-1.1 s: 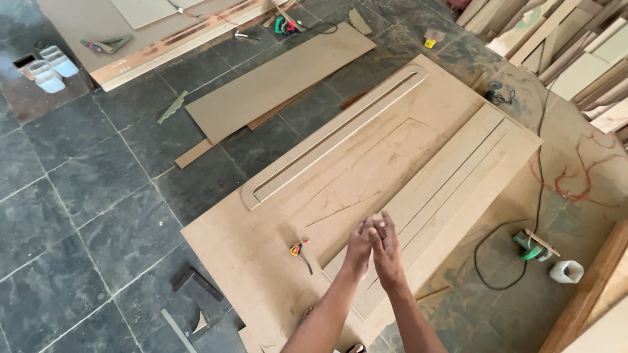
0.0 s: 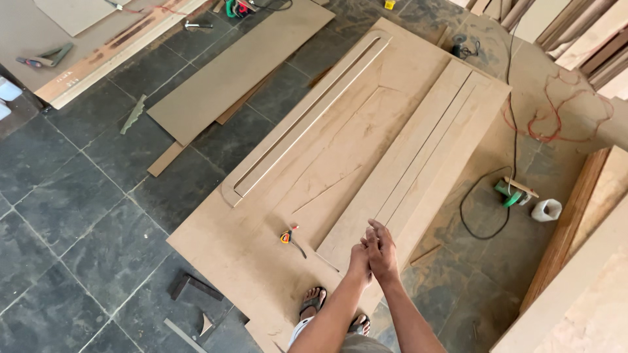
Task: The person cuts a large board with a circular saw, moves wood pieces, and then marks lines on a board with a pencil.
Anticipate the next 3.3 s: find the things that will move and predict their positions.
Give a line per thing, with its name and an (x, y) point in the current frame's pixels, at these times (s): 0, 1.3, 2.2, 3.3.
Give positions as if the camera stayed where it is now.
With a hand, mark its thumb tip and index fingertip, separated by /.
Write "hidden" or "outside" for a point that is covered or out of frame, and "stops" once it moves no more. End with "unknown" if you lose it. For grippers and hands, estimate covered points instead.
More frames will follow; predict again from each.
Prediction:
left hand: (373, 240)/(380, 244) (404, 266)/(396, 267) (352, 247)/(349, 257) (408, 145)/(404, 150)
right hand: (370, 231)/(369, 222) (410, 246)/(407, 243) (506, 296)/(506, 315) (495, 203)/(485, 205)

